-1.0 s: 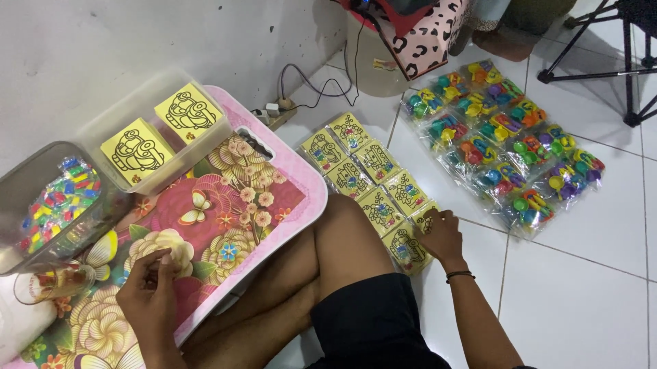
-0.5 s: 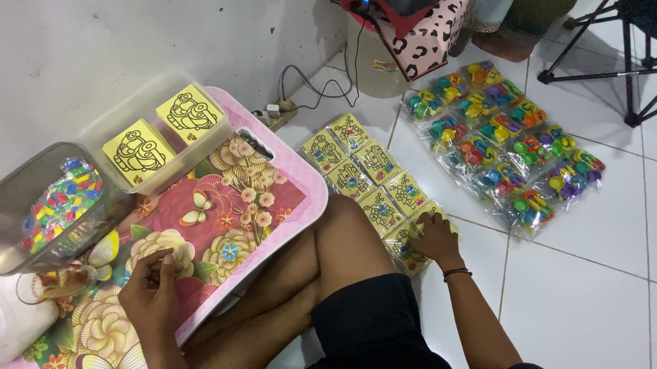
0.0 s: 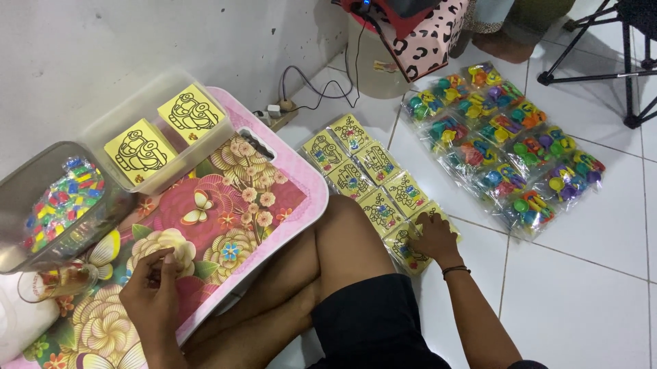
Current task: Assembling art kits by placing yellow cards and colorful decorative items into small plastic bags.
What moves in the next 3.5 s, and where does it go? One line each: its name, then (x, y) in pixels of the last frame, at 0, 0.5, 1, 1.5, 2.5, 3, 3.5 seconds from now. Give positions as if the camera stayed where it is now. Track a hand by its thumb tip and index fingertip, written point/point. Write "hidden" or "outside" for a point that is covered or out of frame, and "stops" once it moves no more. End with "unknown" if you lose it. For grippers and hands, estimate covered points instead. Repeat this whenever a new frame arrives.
right hand: (410, 242)/(420, 223) (409, 243)/(419, 224) (404, 239)/(425, 215) (400, 248)/(423, 213) (395, 252)/(399, 238) (411, 227)/(419, 227) (423, 234)/(427, 224)

